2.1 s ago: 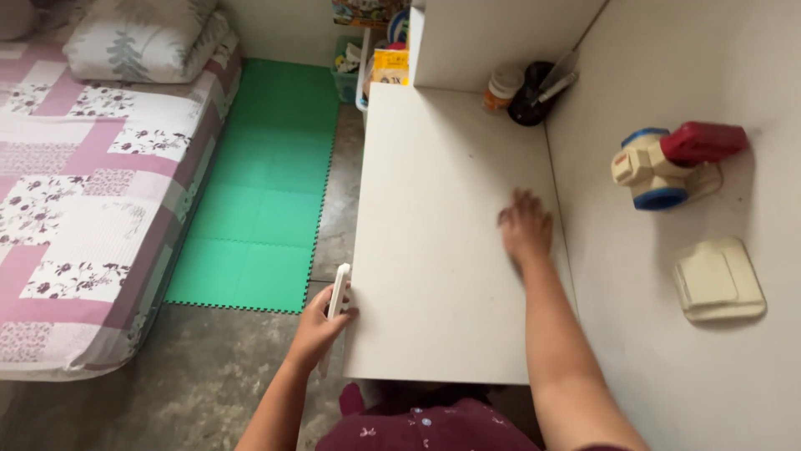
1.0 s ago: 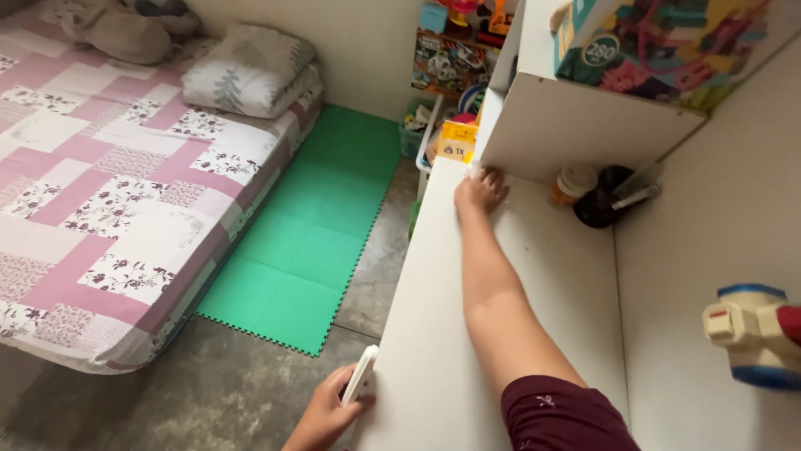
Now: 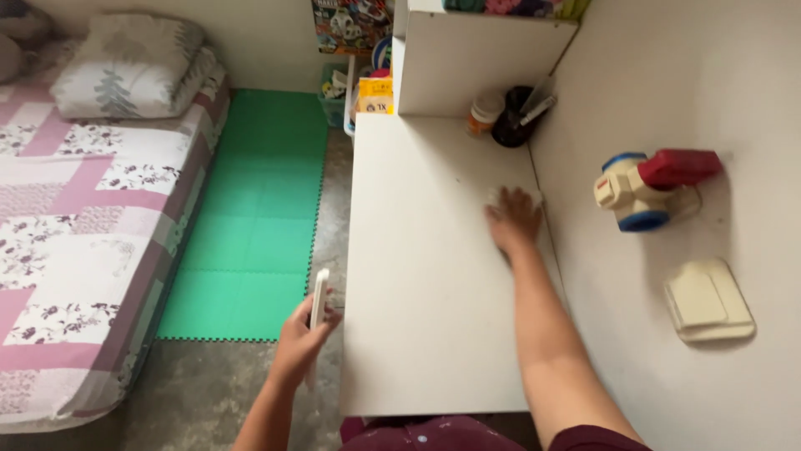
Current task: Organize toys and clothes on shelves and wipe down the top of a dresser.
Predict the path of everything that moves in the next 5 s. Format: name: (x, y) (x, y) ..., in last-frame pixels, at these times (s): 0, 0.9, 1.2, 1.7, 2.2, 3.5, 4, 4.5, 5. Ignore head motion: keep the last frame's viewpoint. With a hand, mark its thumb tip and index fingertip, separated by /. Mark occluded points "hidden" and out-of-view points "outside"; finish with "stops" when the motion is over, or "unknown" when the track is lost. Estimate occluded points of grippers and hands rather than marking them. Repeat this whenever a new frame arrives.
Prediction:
white remote control: (318, 307) (349, 300) (413, 236) (479, 176) (439, 142) (550, 70) (543, 67) stops
white cleaning wipe: (511, 199) (551, 267) (555, 280) (555, 280) (555, 280) (555, 280) (570, 281) (513, 137) (567, 258)
left hand: (338, 318)/(332, 291) (368, 305)/(360, 273) (410, 211)/(386, 191) (430, 180)/(442, 173) (401, 176)/(408, 161) (387, 214)/(409, 199) (386, 210)/(409, 191) (380, 210)/(402, 192) (497, 127)/(488, 87)
right hand: (485, 208)/(496, 188) (496, 271)/(508, 241) (422, 297)/(427, 234) (509, 164)/(510, 169) (432, 126)/(459, 123) (534, 86)/(564, 72) (528, 248)/(563, 240) (492, 150)/(502, 139) (556, 264)/(573, 250)

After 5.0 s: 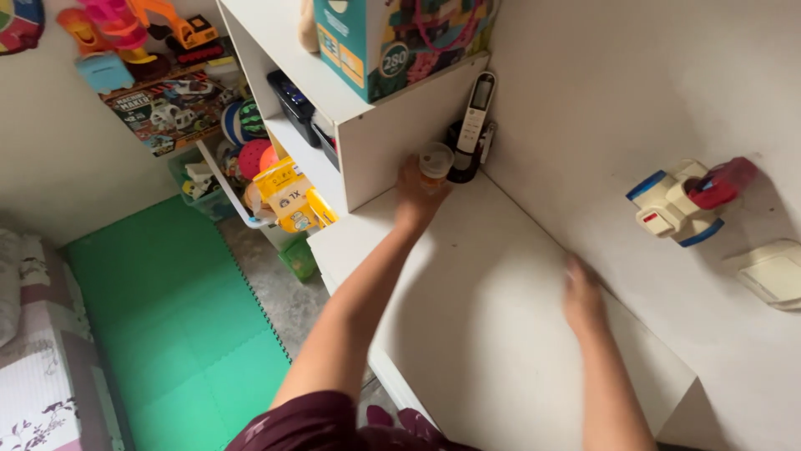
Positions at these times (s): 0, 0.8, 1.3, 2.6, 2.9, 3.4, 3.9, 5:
white cleaning wipe: (573, 266) (354, 243) (256, 187) hidden hidden hidden hidden (673, 339)
small lidded jar with orange label: (433, 165) (329, 223) (248, 181) (352, 65) (355, 73) (332, 79) stops
left hand: (450, 189)/(417, 154) (332, 244)/(315, 200) (244, 197)/(232, 155) (283, 159)/(284, 134) (287, 158)/(287, 135) (301, 179)/(306, 159) (347, 236)/(354, 219) (398, 276)/(402, 262)
right hand: (568, 277)/(572, 255) (342, 230)/(343, 209) (238, 176)/(255, 162) (343, 51)/(361, 18) (346, 70)/(369, 39) (308, 164)/(296, 143) (410, 235)/(415, 209) (636, 336)/(653, 322)

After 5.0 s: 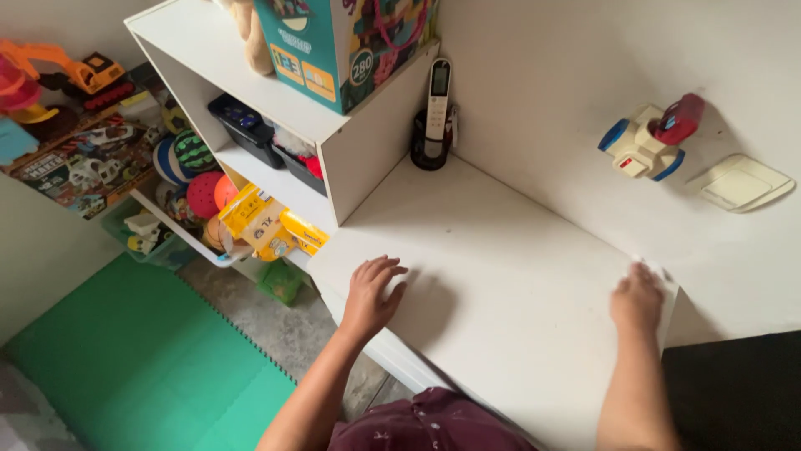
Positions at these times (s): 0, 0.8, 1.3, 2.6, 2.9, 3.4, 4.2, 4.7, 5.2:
white cleaning wipe: (650, 268) (367, 236) (340, 262) (400, 184) (391, 213) (414, 271) (463, 336) (556, 340) (590, 305)
left hand: (402, 285)/(402, 270) (363, 285)/(335, 259) (327, 271)/(331, 252) (295, 299)/(322, 275) (301, 299)/(325, 274) (331, 341)/(349, 308) (449, 414)/(453, 374) (486, 447)/(475, 404) (546, 410)/(506, 401)
right hand: (619, 274)/(629, 258) (376, 265)/(370, 235) (353, 296)/(337, 267) (386, 203)/(391, 174) (384, 225)/(387, 195) (420, 305)/(404, 267) (483, 375)/(456, 339) (560, 391)/(549, 353) (591, 357)/(581, 311)

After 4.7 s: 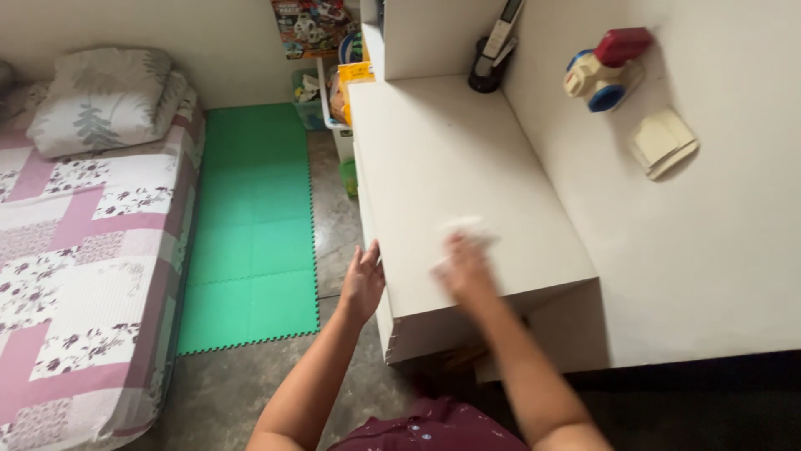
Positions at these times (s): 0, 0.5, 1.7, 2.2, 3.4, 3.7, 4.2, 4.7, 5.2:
white cleaning wipe: (464, 233) (516, 238) (449, 118) (546, 216) (404, 171) (378, 282) (569, 264) (376, 174) (395, 88)
left hand: (359, 247)/(380, 239) (417, 270)/(396, 238) (422, 263)/(399, 229) (421, 268)/(401, 233) (378, 269)/(366, 250) (354, 285)/(372, 270) (382, 296)/(379, 276) (410, 279)/(387, 249) (416, 274)/(389, 239)
right hand: (439, 271)/(453, 240) (483, 272)/(507, 243) (430, 130)/(441, 115) (511, 251)/(519, 224) (401, 201)/(402, 175) (407, 315)/(383, 290) (527, 288)/(534, 264) (379, 207)/(369, 183) (391, 102)/(391, 85)

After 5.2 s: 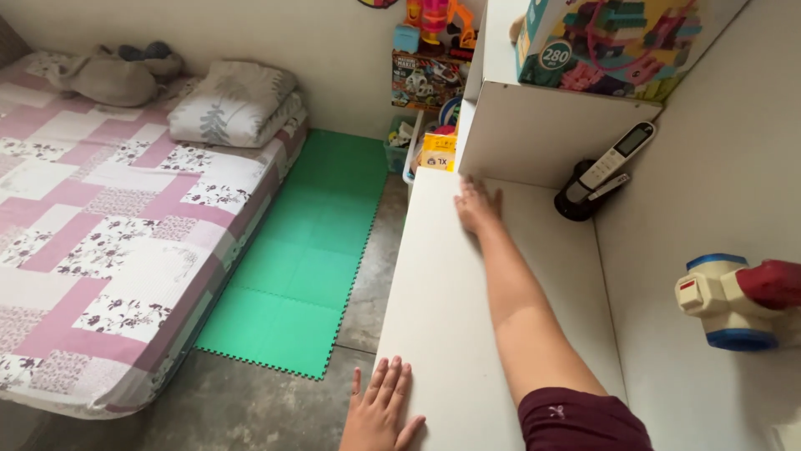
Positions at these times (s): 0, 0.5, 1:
white cleaning wipe: (467, 182) (596, 275) (559, 355)
left hand: (421, 415)/(402, 365) (427, 402)/(409, 352) (432, 396)/(414, 347)
right hand: (457, 196)/(464, 176) (550, 277)/(570, 258) (517, 377)/(533, 344)

